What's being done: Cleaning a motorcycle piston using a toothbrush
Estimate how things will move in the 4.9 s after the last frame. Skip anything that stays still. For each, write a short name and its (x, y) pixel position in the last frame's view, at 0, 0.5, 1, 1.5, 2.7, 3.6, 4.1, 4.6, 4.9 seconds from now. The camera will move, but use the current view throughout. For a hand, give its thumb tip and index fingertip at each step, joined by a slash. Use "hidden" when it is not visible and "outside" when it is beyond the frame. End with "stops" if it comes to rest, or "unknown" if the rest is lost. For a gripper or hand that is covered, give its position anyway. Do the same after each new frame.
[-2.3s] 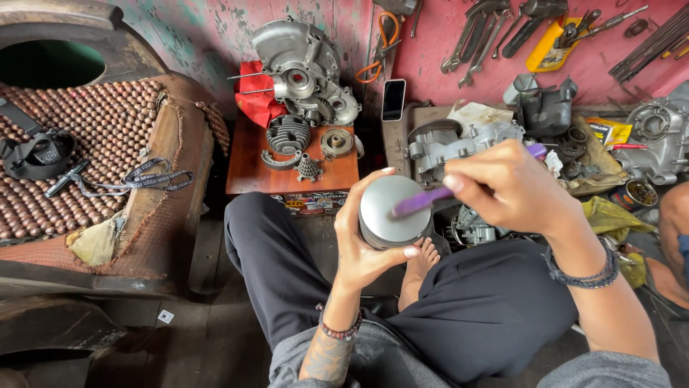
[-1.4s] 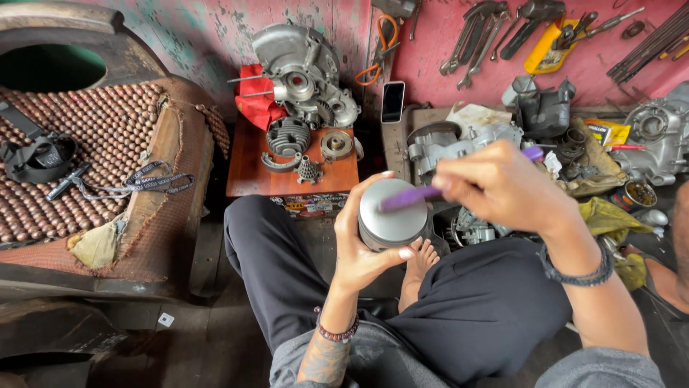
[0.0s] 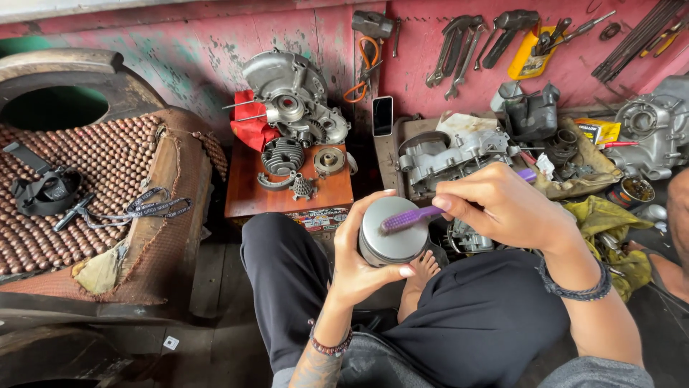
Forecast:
silver motorcycle piston: (393, 231) (385, 235) (378, 243) (383, 256) (383, 267) (387, 268) (391, 264) stops
purple toothbrush: (454, 203) (445, 210) (415, 188) (412, 185) (426, 193) (427, 199) (429, 188) (425, 209) (432, 188)
left hand: (421, 273)/(392, 195) (413, 275)/(384, 201) (404, 283)/(377, 208) (396, 299)/(388, 219) (395, 312)/(390, 229) (399, 313)/(394, 229) (410, 308)/(396, 228) stops
right hand: (440, 199)/(448, 220) (431, 202)/(435, 220) (395, 193)/(413, 199) (391, 207)/(413, 200) (405, 227)/(422, 201) (407, 235)/(423, 210) (404, 228)/(423, 203) (404, 250)/(423, 219) (406, 230)/(425, 205)

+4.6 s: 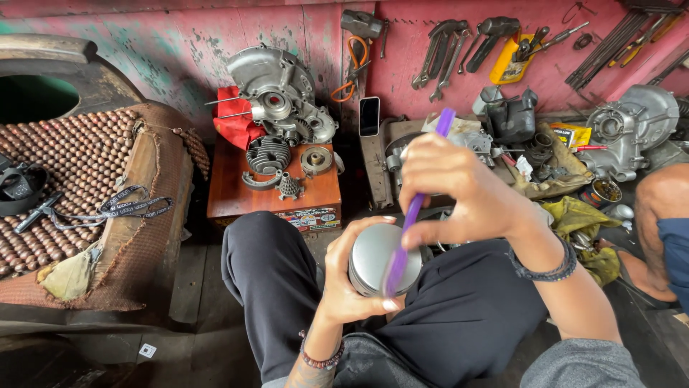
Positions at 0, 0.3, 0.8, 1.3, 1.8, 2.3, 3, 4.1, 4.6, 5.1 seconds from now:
silver motorcycle piston: (384, 260) (384, 261) (373, 259) (370, 260) (371, 259) (368, 258) (378, 260) stops
purple toothbrush: (418, 202) (425, 180) (422, 199) (418, 198) (425, 180) (425, 188) (427, 179) (419, 196) (423, 181) (423, 192)
left hand: (404, 303)/(389, 223) (402, 305)/(388, 223) (393, 302)/(376, 220) (390, 302)/(373, 219) (391, 302)/(374, 218) (382, 302)/(373, 218) (398, 305)/(383, 222) stops
right hand: (397, 243)/(416, 212) (399, 223)/(418, 197) (405, 235)/(421, 208) (402, 233)/(419, 207) (406, 215)/(422, 192) (406, 225)/(424, 199) (401, 220)/(421, 196) (400, 237)/(417, 208) (400, 221)/(420, 196) (401, 235)/(418, 205)

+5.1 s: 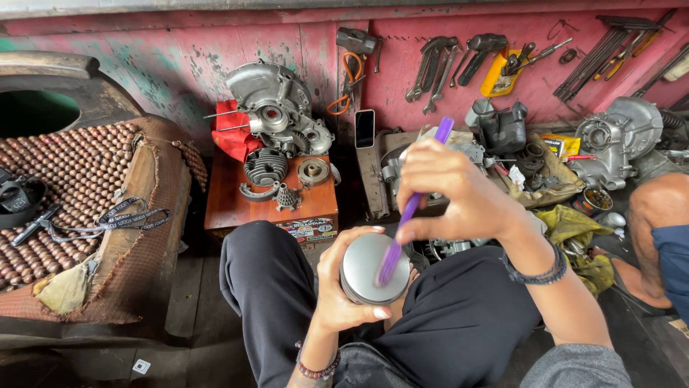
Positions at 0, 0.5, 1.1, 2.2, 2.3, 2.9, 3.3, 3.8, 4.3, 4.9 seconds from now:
purple toothbrush: (415, 202) (408, 222) (410, 204) (409, 215) (413, 202) (413, 204) (416, 199) (414, 217) (417, 208) (421, 195)
right hand: (395, 243)/(411, 214) (393, 262)/(406, 228) (392, 246)/(407, 218) (396, 255)/(409, 225) (395, 241)/(411, 213) (397, 245)/(412, 216) (397, 239)/(413, 212) (400, 257)/(412, 225) (400, 250)/(413, 220) (401, 236)/(417, 210)

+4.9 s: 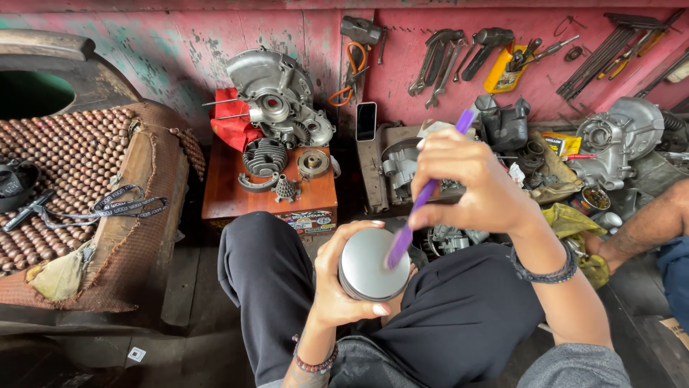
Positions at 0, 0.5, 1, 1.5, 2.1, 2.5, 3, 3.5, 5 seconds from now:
purple toothbrush: (428, 189) (425, 201) (419, 214) (425, 204) (433, 179) (432, 183) (430, 182) (423, 202) (427, 184)
right hand: (406, 230)/(424, 203) (401, 240)/(420, 211) (404, 254)/(416, 221) (409, 243)/(423, 216) (410, 218)/(429, 194) (412, 225)/(428, 200) (404, 221)/(425, 198) (400, 239)/(418, 213) (400, 223)/(421, 201)

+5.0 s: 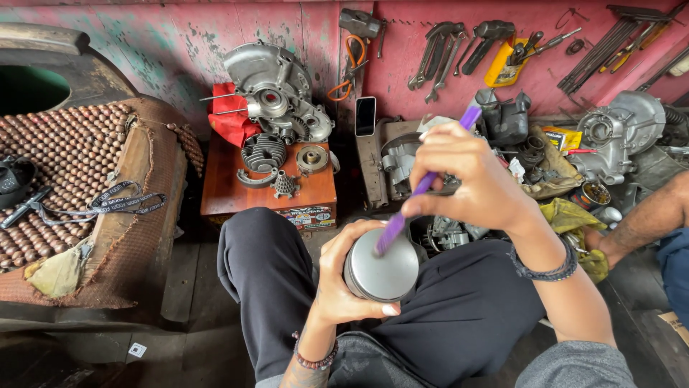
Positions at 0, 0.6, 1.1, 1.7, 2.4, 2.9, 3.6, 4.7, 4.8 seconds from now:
purple toothbrush: (427, 181) (423, 200) (423, 215) (430, 197) (424, 211) (422, 213) (426, 182) (417, 212) (420, 194)
right hand: (400, 220)/(422, 198) (403, 237)/(419, 210) (406, 254)/(423, 222) (409, 241)/(426, 213) (409, 256)/(422, 223) (406, 253)/(421, 223) (397, 218)/(420, 195) (396, 251)/(411, 218) (396, 230)/(414, 205)

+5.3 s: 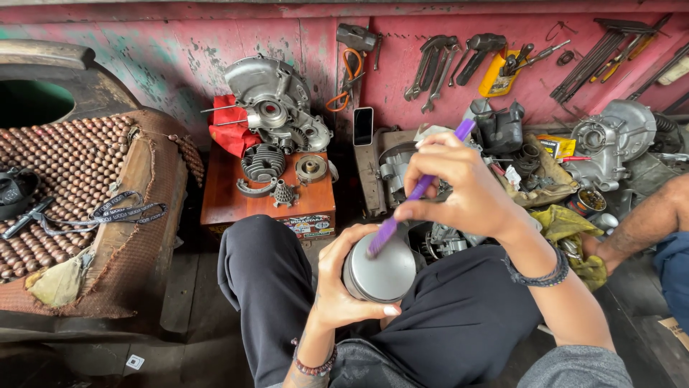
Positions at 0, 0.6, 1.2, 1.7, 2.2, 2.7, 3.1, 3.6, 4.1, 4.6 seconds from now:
purple toothbrush: (421, 189) (421, 194) (416, 219) (419, 213) (424, 196) (428, 188) (428, 188) (431, 187) (430, 195) (426, 208)
right hand: (395, 222)/(416, 201) (397, 228)/(417, 206) (402, 252)/(414, 223) (405, 250)/(417, 221) (406, 231)/(420, 209) (408, 223)/(426, 202) (412, 225)/(425, 203) (413, 226)/(427, 202) (412, 233)/(427, 206) (411, 247)/(423, 214)

